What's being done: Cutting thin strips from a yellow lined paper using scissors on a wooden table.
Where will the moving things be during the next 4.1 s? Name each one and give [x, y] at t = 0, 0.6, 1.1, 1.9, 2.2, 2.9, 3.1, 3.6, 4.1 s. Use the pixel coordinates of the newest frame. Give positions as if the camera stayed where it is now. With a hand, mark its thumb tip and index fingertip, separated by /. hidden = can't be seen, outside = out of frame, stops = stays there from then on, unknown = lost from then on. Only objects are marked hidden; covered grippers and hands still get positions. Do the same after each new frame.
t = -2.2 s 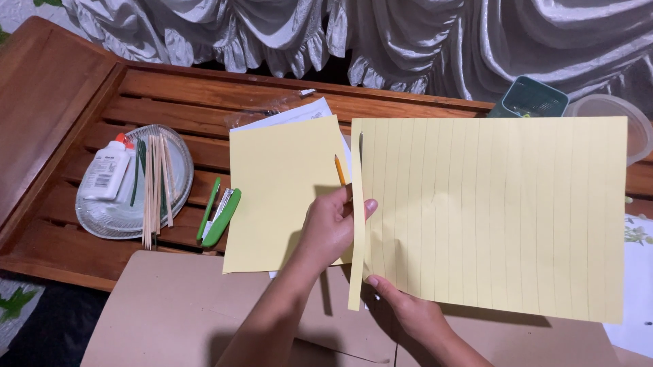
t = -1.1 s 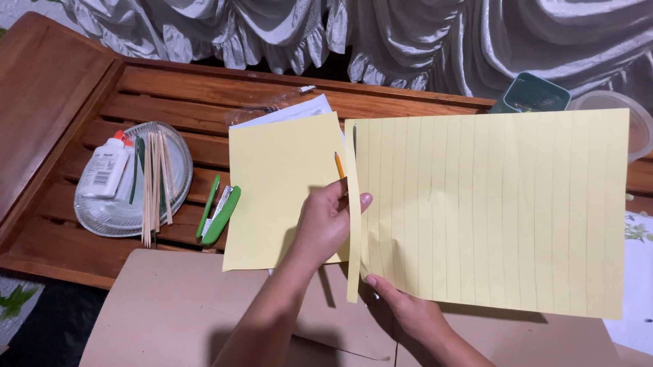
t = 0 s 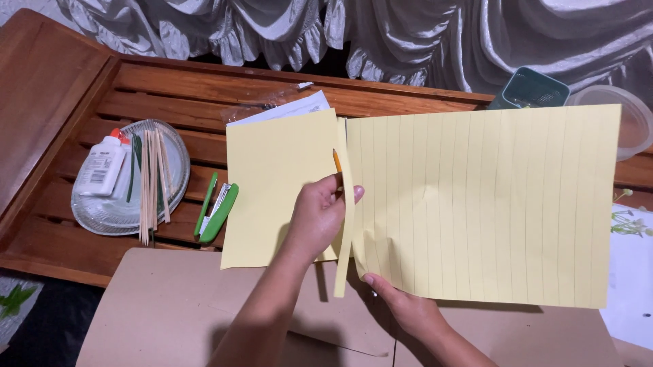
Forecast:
yellow lined paper sheet: [482, 206] [491, 199] [537, 175] [507, 168] [478, 174] [482, 174] [490, 170] [542, 141] [536, 124]
orange-handled scissors: [344, 173] [318, 170] [334, 174] [334, 176] [325, 175] [327, 176] [329, 174] [335, 187] [349, 199]
thin yellow paper strip: [348, 209] [376, 234] [387, 240] [382, 253] stops
left hand: [360, 189]/[366, 188] [346, 174]/[339, 170] [371, 190]/[360, 177] [371, 202]/[355, 183] [352, 198]/[340, 183] [350, 197]/[341, 182] [353, 197]/[343, 184] [348, 213]/[341, 195] [354, 230]/[357, 204]
right hand: [370, 277]/[373, 257] [376, 264]/[377, 280] [419, 236]/[410, 233] [540, 222]/[504, 219] [594, 215]/[577, 195] [536, 220]/[528, 193] [539, 216]/[533, 191] [586, 213]/[599, 185] [584, 206]/[609, 182]

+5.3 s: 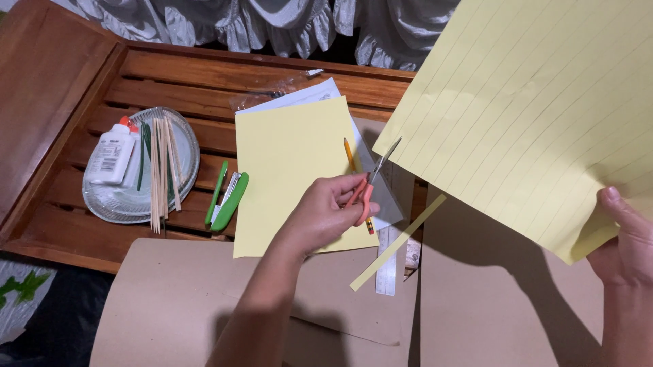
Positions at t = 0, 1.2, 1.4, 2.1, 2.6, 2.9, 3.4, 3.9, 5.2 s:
yellow lined paper sheet: [541, 112] [541, 109] [541, 108] [536, 111] [532, 112] [534, 113] [529, 116] [527, 116] [518, 126]
left hand: [374, 206]/[378, 196] [374, 204]/[377, 190] [373, 206]/[376, 186] [374, 202]/[376, 185] [377, 201]/[382, 191] [376, 199]/[382, 189] [377, 198]/[381, 191] [377, 198]/[380, 194] [378, 192]/[383, 180]
right hand: [606, 188]/[605, 171] [608, 188]/[602, 171] [608, 188]/[598, 179] [601, 192]/[604, 169] [590, 197]/[609, 161] [591, 197]/[614, 165] [585, 197]/[610, 159] [587, 197]/[609, 159] [577, 200]/[593, 165]

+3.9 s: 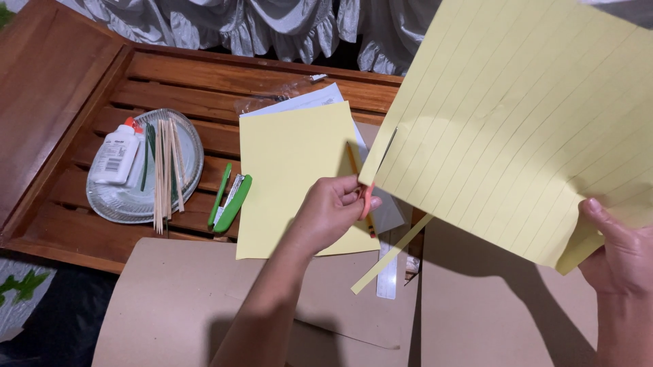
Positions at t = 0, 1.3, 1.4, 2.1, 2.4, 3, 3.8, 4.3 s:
yellow lined paper sheet: [527, 122] [517, 132] [517, 131] [514, 131] [513, 134] [510, 135] [504, 143] [501, 147]
orange-handled scissors: [370, 186] [372, 181] [371, 181] [369, 180] [369, 180] [368, 178] [367, 174] [366, 169]
left hand: [379, 200]/[382, 196] [380, 194]/[385, 183] [380, 193]/[384, 186] [375, 195]/[374, 201] [375, 195]/[360, 209] [375, 195]/[367, 207] [376, 189]/[357, 208] [375, 190]/[377, 177]
right hand: [585, 203]/[606, 165] [575, 205]/[591, 171] [573, 206]/[591, 175] [572, 205]/[588, 169] [571, 206]/[587, 175] [567, 207]/[580, 175] [562, 208]/[570, 174] [556, 209]/[560, 180]

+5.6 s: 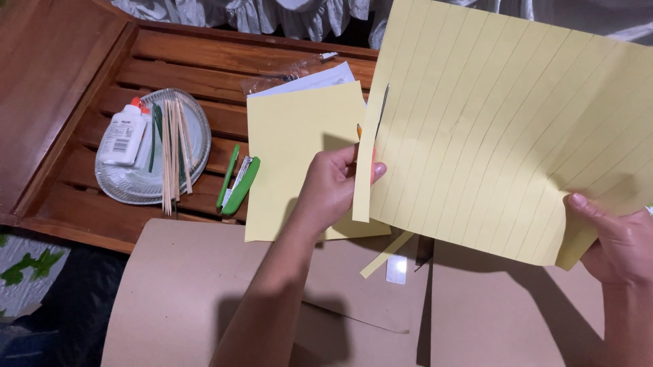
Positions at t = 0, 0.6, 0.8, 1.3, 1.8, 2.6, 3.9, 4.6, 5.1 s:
yellow lined paper sheet: [510, 133] [504, 136] [505, 138] [501, 142] [499, 147] [496, 153] [494, 163] [490, 171] [487, 174]
orange-handled scissors: [374, 149] [371, 147] [371, 146] [369, 144] [367, 143] [364, 142] [363, 138] [359, 134] [359, 130]
left hand: [383, 168]/[387, 158] [381, 163]/[383, 160] [382, 164]/[383, 159] [381, 161]/[377, 171] [379, 160]/[365, 179] [377, 158]/[362, 179] [373, 154]/[360, 171] [370, 152]/[370, 151] [369, 151]/[371, 147]
right hand: [574, 197]/[588, 159] [566, 199]/[579, 165] [566, 199]/[581, 167] [561, 200]/[571, 165] [558, 201]/[562, 171] [556, 204]/[557, 177] [551, 208]/[546, 182] [546, 211]/[541, 180] [545, 213]/[539, 180]

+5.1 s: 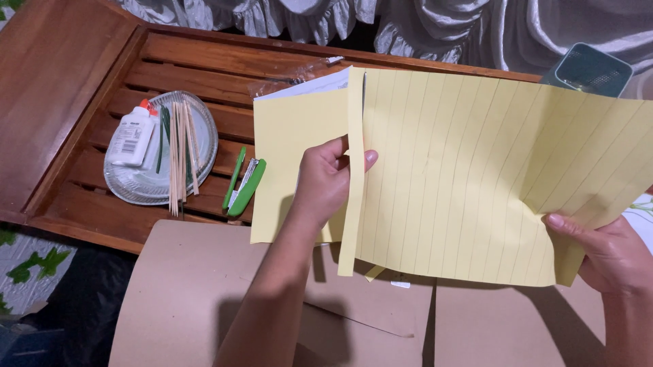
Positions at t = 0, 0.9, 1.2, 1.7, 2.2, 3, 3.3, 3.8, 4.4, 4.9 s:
yellow lined paper sheet: [492, 178] [489, 183] [509, 165] [570, 107] [559, 110] [555, 111] [554, 112] [555, 113] [553, 113] [547, 117]
orange-handled scissors: [364, 135] [360, 135] [360, 142] [386, 171] [395, 171] stops
thin yellow paper strip: hidden [355, 176] [370, 210] [383, 225] stops
left hand: [375, 155]/[376, 151] [372, 156]/[372, 152] [365, 157]/[364, 170] [392, 189]/[387, 197] [400, 198]/[395, 166] [397, 194]/[394, 168] [397, 196]/[399, 179] [392, 193]/[397, 174] [396, 195]/[398, 174] [399, 192]/[401, 188]
right hand: [551, 218]/[544, 186] [549, 218]/[542, 185] [559, 209]/[560, 178] [612, 190]/[637, 162] [612, 189]/[624, 161] [614, 189]/[608, 169] [614, 189]/[600, 176] [615, 189]/[611, 167] [608, 191]/[619, 158] [602, 195]/[613, 162]

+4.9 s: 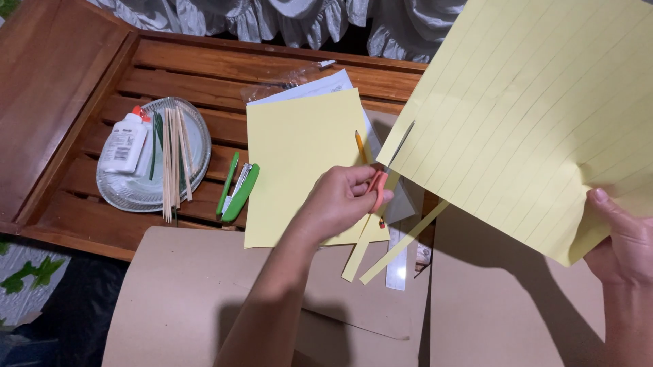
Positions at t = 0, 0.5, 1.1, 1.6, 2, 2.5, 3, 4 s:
yellow lined paper sheet: [537, 116] [535, 119] [529, 122] [531, 123] [526, 126] [521, 129] [516, 132] [512, 141]
orange-handled scissors: [385, 172] [384, 175] [386, 175] [385, 174] [385, 176] [383, 177] [380, 181] [375, 183]
left hand: [391, 194]/[393, 190] [392, 193]/[387, 198] [391, 191]/[399, 176] [390, 190]/[392, 195] [392, 186]/[382, 197] [391, 183]/[396, 176] [388, 182]/[385, 193] [386, 182]/[389, 174]
right hand: [592, 192]/[602, 160] [590, 196]/[605, 158] [587, 194]/[596, 164] [584, 197]/[600, 165] [578, 197]/[595, 165] [570, 199]/[582, 163] [567, 200]/[571, 164] [557, 203]/[559, 171]

